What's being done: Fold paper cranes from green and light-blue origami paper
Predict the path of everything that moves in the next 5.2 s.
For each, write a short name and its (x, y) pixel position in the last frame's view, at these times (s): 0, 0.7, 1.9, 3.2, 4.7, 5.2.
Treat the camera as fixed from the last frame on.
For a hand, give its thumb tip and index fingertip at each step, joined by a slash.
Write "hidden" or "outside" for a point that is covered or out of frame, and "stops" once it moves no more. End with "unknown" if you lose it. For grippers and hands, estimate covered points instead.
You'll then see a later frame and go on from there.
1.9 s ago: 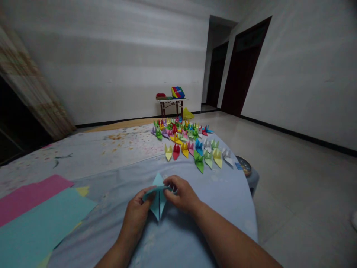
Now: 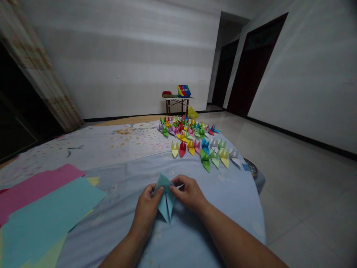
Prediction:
left hand: (166, 187)/(164, 186) (164, 186)/(162, 185) (164, 187)/(165, 185) (172, 194)/(171, 186) (167, 190)/(165, 183) (167, 192)/(163, 184)

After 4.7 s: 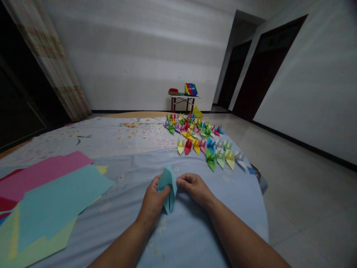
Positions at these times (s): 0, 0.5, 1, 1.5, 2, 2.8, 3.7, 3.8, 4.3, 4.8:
partly folded light-blue paper crane: (168, 188) (166, 188) (168, 191) (168, 192) (172, 196) (172, 199) (173, 199) (173, 199) (172, 193) (175, 189)
left hand: (173, 184)/(171, 177) (174, 186)/(169, 178) (172, 182)/(170, 176) (172, 180)/(169, 177) (179, 186)/(177, 180) (180, 190)/(179, 182) (181, 190)/(179, 182) (181, 189)/(178, 182) (177, 189)/(177, 176) (176, 192)/(181, 176)
right hand: (177, 182)/(177, 185) (175, 186)/(175, 185) (175, 185)/(176, 185) (175, 186)/(176, 187) (176, 184)/(176, 180) (178, 180)/(177, 182) (179, 179)/(177, 184) (180, 179)/(177, 183) (178, 181)/(178, 178) (183, 177)/(181, 177)

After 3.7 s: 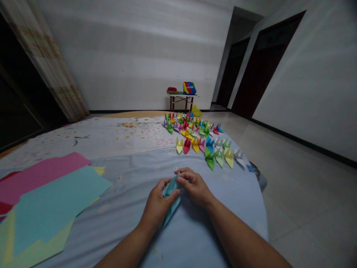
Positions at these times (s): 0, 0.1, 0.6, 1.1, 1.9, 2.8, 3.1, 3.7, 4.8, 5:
partly folded light-blue paper crane: (171, 199) (171, 199) (171, 193) (174, 189) (172, 198) (173, 200) (172, 198) (174, 196) (171, 192) (170, 190)
left hand: (180, 189)/(178, 182) (180, 189)/(177, 181) (176, 189)/(176, 176) (174, 192)/(180, 176) (178, 188)/(179, 183) (180, 189)/(180, 186) (179, 187)/(179, 181) (181, 190)/(179, 177) (178, 189)/(171, 172) (177, 186)/(169, 171)
right hand: (178, 179)/(176, 184) (178, 179)/(175, 183) (177, 181)/(176, 178) (182, 177)/(179, 177) (179, 179)/(179, 177) (182, 173)/(179, 173) (177, 180)/(178, 179) (180, 175)/(181, 177) (175, 181)/(177, 179) (176, 179)/(177, 174)

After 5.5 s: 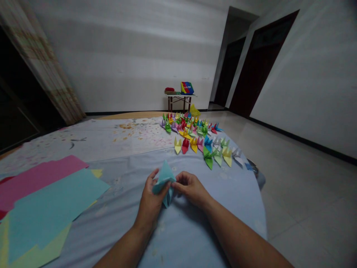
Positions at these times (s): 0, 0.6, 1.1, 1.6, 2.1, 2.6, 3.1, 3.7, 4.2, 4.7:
partly folded light-blue paper crane: (166, 183) (171, 187) (171, 192) (168, 191) (167, 191) (167, 192) (168, 194) (169, 194) (168, 195) (170, 192)
left hand: (170, 181)/(159, 169) (170, 181)/(171, 178) (171, 182)/(171, 180) (169, 178)/(155, 169) (169, 180)/(159, 169) (170, 181)/(162, 172) (170, 182)/(166, 179) (169, 180)/(167, 180) (165, 178)/(167, 178) (157, 174)/(165, 173)
right hand: (171, 184)/(176, 183) (176, 182)/(173, 173) (174, 184)/(171, 180) (174, 183)/(172, 179) (173, 184)/(172, 180) (173, 186)/(172, 179) (173, 185)/(173, 185) (172, 184)/(173, 186) (172, 184)/(177, 187) (173, 182)/(178, 186)

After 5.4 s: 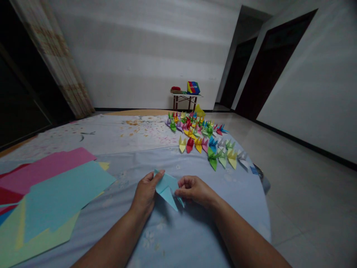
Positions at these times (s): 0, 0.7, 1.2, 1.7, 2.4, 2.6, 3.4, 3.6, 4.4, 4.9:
partly folded light-blue paper crane: (168, 188) (172, 193) (179, 183) (178, 186) (177, 186) (177, 186) (177, 186) (178, 186) (176, 193) (175, 194)
left hand: (166, 171)/(165, 175) (170, 174)/(170, 177) (173, 176)/(179, 174) (176, 180)/(176, 177) (177, 181)/(175, 178) (177, 181)/(171, 176) (176, 181)/(167, 173) (176, 181)/(167, 174) (171, 176)/(173, 178) (168, 174)/(170, 174)
right hand: (174, 193)/(178, 189) (174, 185)/(177, 184) (181, 175)/(183, 178) (179, 177)/(181, 179) (178, 179)/(182, 180) (178, 179)/(181, 180) (174, 190)/(177, 181) (175, 190)/(177, 182) (174, 198)/(176, 189) (173, 200)/(174, 191)

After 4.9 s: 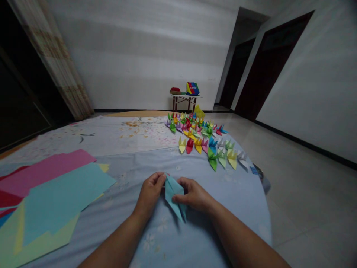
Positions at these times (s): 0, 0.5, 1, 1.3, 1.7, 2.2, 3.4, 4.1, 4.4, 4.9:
partly folded light-blue paper crane: (175, 195) (174, 196) (175, 196) (175, 196) (174, 196) (172, 199) stops
left hand: (168, 175)/(170, 175) (166, 176)/(168, 174) (168, 175)/(171, 174) (166, 175)/(170, 176) (170, 176)/(171, 180) (171, 178)/(171, 183) (167, 201)/(172, 194) (168, 204)/(173, 194) (169, 204)/(173, 194) (170, 212)/(172, 195)
right hand: (174, 201)/(174, 192) (173, 202)/(174, 194) (172, 203)/(174, 192) (172, 203)/(174, 192) (172, 202)/(174, 192) (171, 202)/(171, 188) (169, 202)/(171, 192) (169, 209)/(170, 192) (172, 220)/(171, 192) (174, 209)/(172, 186)

